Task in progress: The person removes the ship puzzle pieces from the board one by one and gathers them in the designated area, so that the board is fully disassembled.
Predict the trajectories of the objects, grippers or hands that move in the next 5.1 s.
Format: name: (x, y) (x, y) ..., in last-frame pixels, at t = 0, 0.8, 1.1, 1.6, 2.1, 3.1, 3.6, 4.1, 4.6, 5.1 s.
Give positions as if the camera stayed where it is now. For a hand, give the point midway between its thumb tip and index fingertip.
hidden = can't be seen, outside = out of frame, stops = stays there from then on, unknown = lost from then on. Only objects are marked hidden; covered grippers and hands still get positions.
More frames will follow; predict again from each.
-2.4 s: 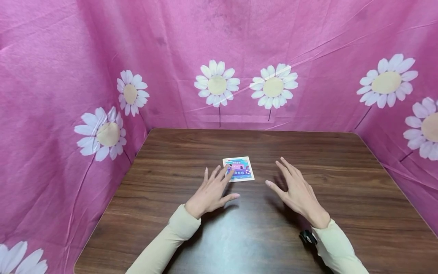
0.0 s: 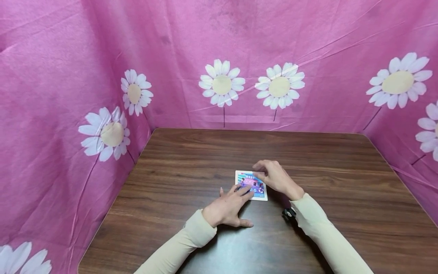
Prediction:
teal and white striped puzzle piece: (242, 177) (242, 177) (237, 175) (238, 175) (239, 175) (246, 170) (259, 167) (268, 168) stops
right hand: (258, 173) (249, 176) (248, 176) (247, 177) (248, 176) (253, 169) (266, 165) (276, 167) stops

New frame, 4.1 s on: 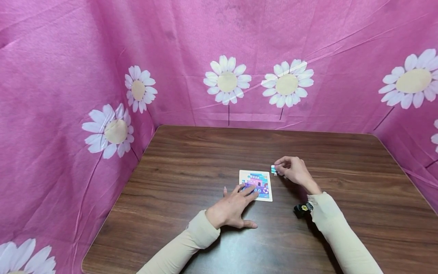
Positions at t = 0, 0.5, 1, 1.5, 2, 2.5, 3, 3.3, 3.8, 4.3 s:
right hand: (282, 167) (282, 168) (282, 165) (271, 166) (261, 171) (258, 175) (255, 179) stops

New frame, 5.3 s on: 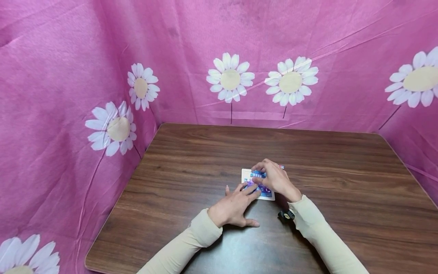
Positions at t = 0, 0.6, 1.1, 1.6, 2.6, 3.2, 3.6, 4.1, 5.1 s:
blue puzzle piece with ship windows: (257, 174) (258, 174) (261, 172) (271, 169) (288, 167) (291, 168) (292, 169) (294, 169) hidden
right hand: (258, 176) (260, 176) (263, 171) (273, 168) (293, 165) (298, 166) (298, 167) (300, 168) (292, 165)

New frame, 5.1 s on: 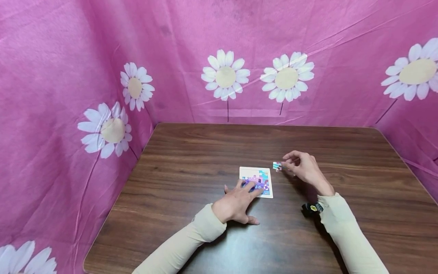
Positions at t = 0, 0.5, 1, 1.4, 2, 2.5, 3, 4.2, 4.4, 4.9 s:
right hand: (290, 162) (278, 168) (272, 172) (270, 174) (266, 178) (266, 180) (266, 181) (264, 182) (264, 179) (266, 175)

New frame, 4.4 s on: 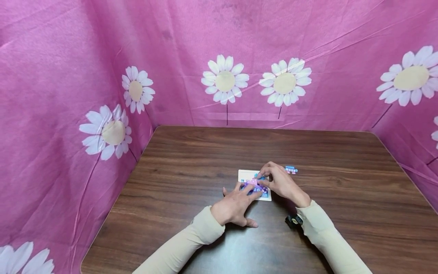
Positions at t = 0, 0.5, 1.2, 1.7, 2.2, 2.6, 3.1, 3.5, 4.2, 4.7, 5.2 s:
blue sky corner puzzle piece: (262, 177) (261, 175) (270, 172) (285, 167) (297, 167) (302, 168) (304, 169) stops
left hand: (266, 211) (266, 211) (266, 212) (266, 212) (267, 212) (267, 211) (266, 211) (267, 212) (267, 223) (267, 226) (266, 227)
right hand: (263, 182) (265, 177) (274, 172) (291, 166) (303, 165) (308, 166) (312, 167) (312, 168) (314, 165) (299, 158) (278, 166)

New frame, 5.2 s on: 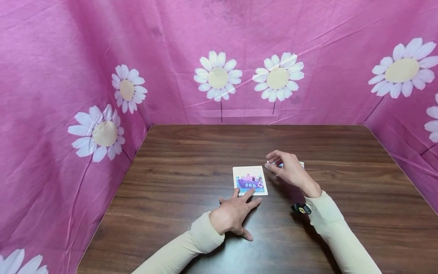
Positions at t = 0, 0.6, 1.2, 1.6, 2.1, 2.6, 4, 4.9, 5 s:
purple ship bow puzzle piece: (242, 180) (242, 180) (242, 180) (242, 180) (242, 181) (242, 181) (245, 178) (262, 168) (264, 168)
right hand: (272, 162) (258, 172) (254, 175) (253, 179) (252, 181) (252, 182) (251, 177) (270, 168) (273, 168)

